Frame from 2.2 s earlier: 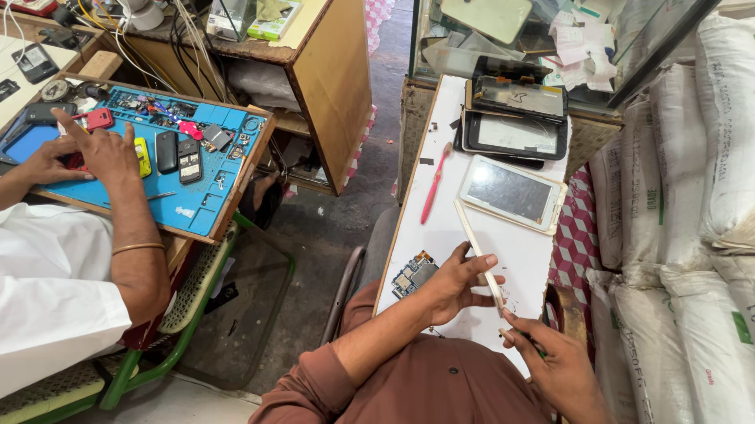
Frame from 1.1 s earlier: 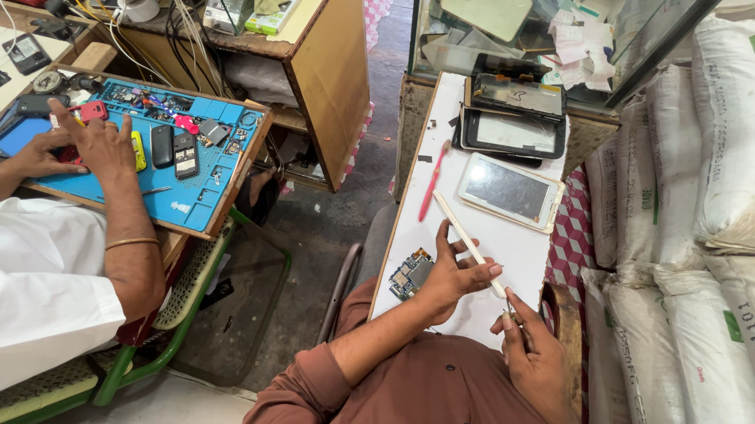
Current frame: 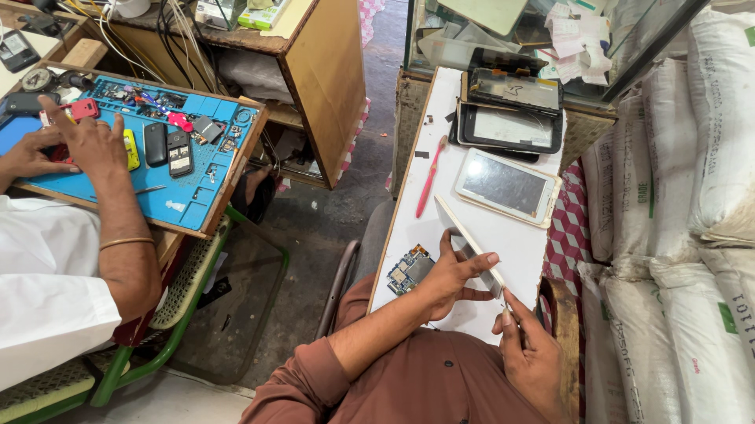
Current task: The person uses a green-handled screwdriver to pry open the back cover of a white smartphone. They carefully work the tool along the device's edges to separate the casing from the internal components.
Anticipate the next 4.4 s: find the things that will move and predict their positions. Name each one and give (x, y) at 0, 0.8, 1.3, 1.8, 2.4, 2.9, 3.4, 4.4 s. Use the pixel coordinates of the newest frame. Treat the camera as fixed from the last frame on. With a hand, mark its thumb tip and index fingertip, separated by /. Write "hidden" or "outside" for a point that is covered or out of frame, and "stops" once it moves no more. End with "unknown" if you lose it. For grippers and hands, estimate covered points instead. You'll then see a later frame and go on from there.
left hand: (495, 258)/(445, 232) (499, 271)/(434, 208) (499, 272)/(428, 205) (495, 269)/(422, 209) (498, 267)/(421, 216) (502, 265)/(428, 215) (499, 257)/(444, 232) (501, 292)/(470, 254)
right hand: (503, 320)/(505, 290) (505, 325)/(509, 297) (509, 321)/(511, 292) (504, 323)/(505, 292) (505, 318)/(511, 286) (508, 314)/(517, 284) (506, 311)/(511, 276) (496, 312)/(495, 283)

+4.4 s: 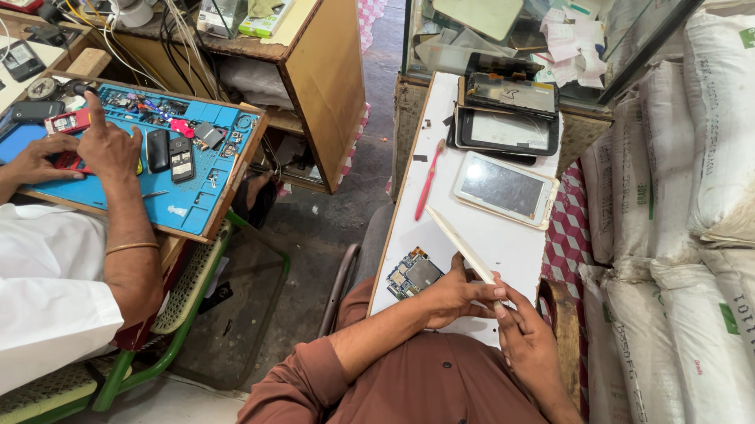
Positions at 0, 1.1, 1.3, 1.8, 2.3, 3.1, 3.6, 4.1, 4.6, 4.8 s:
white smartphone / small tablet: (465, 251) (458, 237) (463, 238) (470, 237) (476, 239) stops
green-handled screwdriver: hidden (512, 297) (503, 311) (515, 310) (510, 301) (512, 317) (512, 311) (503, 294) stops
left hand: (501, 290)/(470, 253) (484, 266)/(464, 237) (472, 252)/(488, 245) (456, 241)/(496, 249) (477, 252)/(513, 251) (474, 240)/(509, 248) (475, 241)/(513, 250) (472, 244)/(513, 245) (472, 248)/(513, 250) (479, 257)/(517, 262)
right hand: (496, 310)/(495, 282) (506, 311)/(508, 278) (498, 318)/(501, 297) (502, 304)/(507, 287) (510, 307)/(510, 289) (502, 312)/(507, 296) (503, 309)/(505, 286) (501, 306)/(500, 277) (500, 307)/(498, 279) (501, 320)/(496, 286)

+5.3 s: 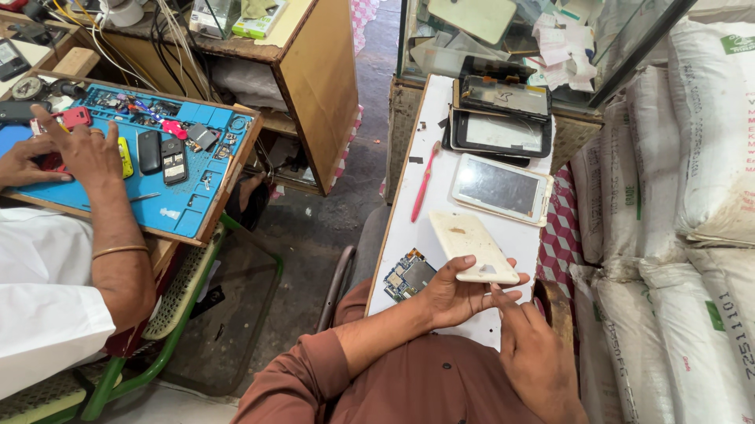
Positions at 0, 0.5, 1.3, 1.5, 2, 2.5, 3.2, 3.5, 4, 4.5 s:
white smartphone / small tablet: (472, 247) (469, 254) (467, 256) (467, 255) (476, 262) (475, 254) (474, 260) (470, 261) (472, 260) (477, 264)
green-handled screwdriver: (500, 300) (501, 303) (503, 325) (495, 305) (528, 314) (515, 325) (509, 330) (520, 325) (512, 323) (512, 322)
left hand: (471, 258)/(511, 264) (474, 257)/(513, 261) (454, 257)/(507, 269) (456, 258)/(504, 260) (468, 266)/(508, 270) (490, 299)/(491, 267) (498, 301)/(463, 236) (495, 296)/(467, 240) (498, 310)/(469, 228) (496, 298)/(467, 230)
right hand: (504, 320)/(496, 287) (502, 313)/(500, 285) (493, 322)/(492, 293) (493, 320)/(491, 292) (516, 308)/(523, 286) (482, 335)/(502, 297) (488, 324)/(495, 289) (498, 318)/(503, 294) (490, 318)/(503, 288) (486, 322)/(498, 291)

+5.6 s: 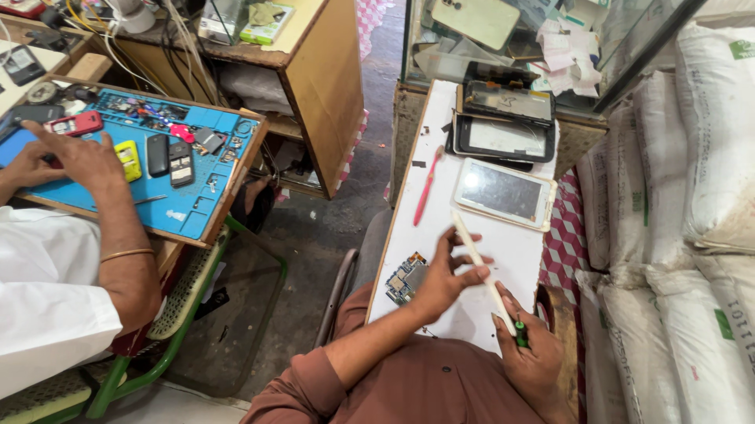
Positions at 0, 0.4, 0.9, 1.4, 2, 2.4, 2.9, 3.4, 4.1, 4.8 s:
white smartphone / small tablet: (483, 271) (464, 235) (483, 247) (492, 247) (494, 244) (494, 247) (496, 251) (500, 252) (501, 242) (517, 262)
green-handled screwdriver: (520, 331) (525, 321) (543, 323) (543, 305) (532, 290) (531, 297) (536, 281) (538, 273) (540, 275) hidden
left hand: (489, 272)/(464, 223) (490, 280)/(444, 192) (493, 277)/(472, 205) (493, 271)/(493, 221) (503, 260)/(493, 227) (503, 261)/(497, 234) (498, 266)/(505, 237) (507, 272)/(502, 221) (508, 263)/(535, 243) (508, 304)/(571, 273)
right hand: (496, 319)/(506, 300) (510, 326)/(511, 296) (533, 322)/(534, 300) (542, 319)/(541, 296) (530, 320)/(536, 284) (526, 309)/(539, 274) (550, 306)/(544, 284) (551, 291)/(544, 276) (555, 319)/(552, 279) (575, 315)/(557, 300)

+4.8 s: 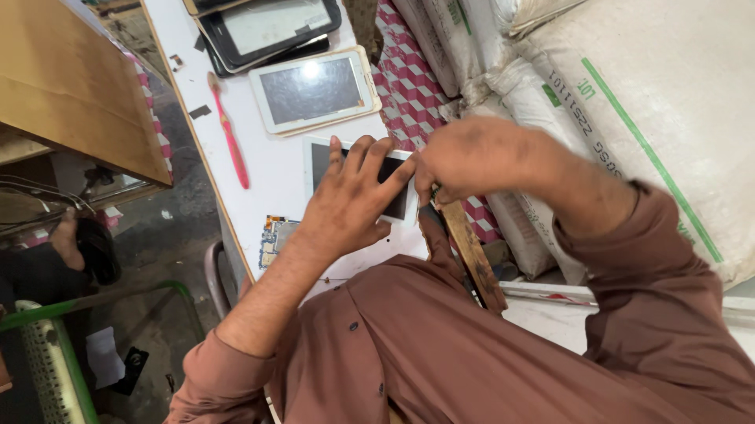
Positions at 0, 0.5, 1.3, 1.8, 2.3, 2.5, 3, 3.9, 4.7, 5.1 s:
white smartphone / small tablet: (361, 179) (368, 197) (360, 209) (352, 195) (354, 195) (355, 196) (356, 184) (349, 184) (350, 171) (325, 156)
green-handled screwdriver: hidden hidden (381, 182) (397, 177) (395, 183) (395, 185) (394, 190) (411, 196) (418, 188) (407, 183)
left hand: (381, 223)/(414, 160) (372, 243)/(400, 162) (365, 252)/(395, 188) (360, 240)/(383, 140) (372, 232)/(380, 173) (370, 231)/(379, 170) (363, 230)/(387, 150) (369, 223)/(374, 144) (378, 205)/(361, 131) (360, 187)/(305, 109)
right hand: (438, 201)/(418, 194) (438, 195)/(433, 197) (416, 193)/(392, 209) (404, 191)/(395, 194) (397, 204)/(397, 197) (402, 201)/(406, 193) (412, 209)/(405, 196) (406, 209)/(385, 192) (415, 201)/(390, 176) (421, 195)/(402, 172)

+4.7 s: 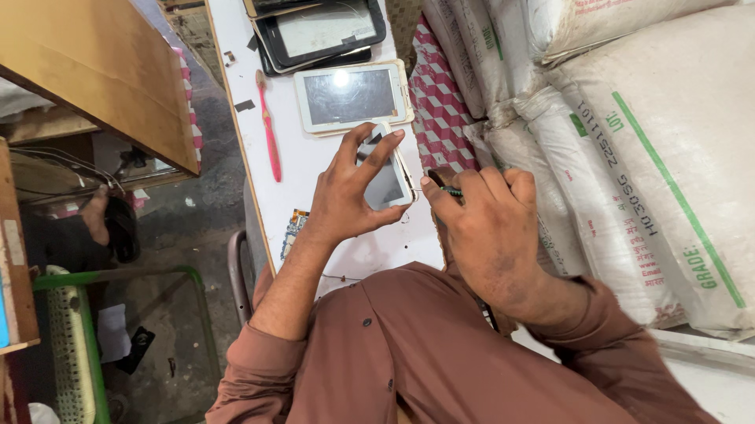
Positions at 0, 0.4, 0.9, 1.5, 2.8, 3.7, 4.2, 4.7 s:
white smartphone / small tablet: (382, 170) (360, 153) (356, 183) (390, 201) (375, 195) (360, 183) (356, 171) (362, 170)
green-handled screwdriver: (449, 191) (440, 185) (434, 214) (423, 228) (447, 222) (417, 219) (414, 209) (415, 199)
left hand: (404, 206)/(399, 133) (389, 187)/(348, 107) (378, 200)/(325, 122) (406, 247)/(362, 152) (401, 220)/(344, 159) (393, 198)/(340, 167) (388, 186)/(355, 166) (386, 185)/(357, 160)
right hand: (445, 204)/(424, 177) (452, 198)/(437, 173) (408, 220)/(413, 189) (395, 248)/(395, 184) (426, 227)/(426, 182) (424, 232)/(423, 218) (418, 228)/(418, 216) (423, 211)/(422, 200)

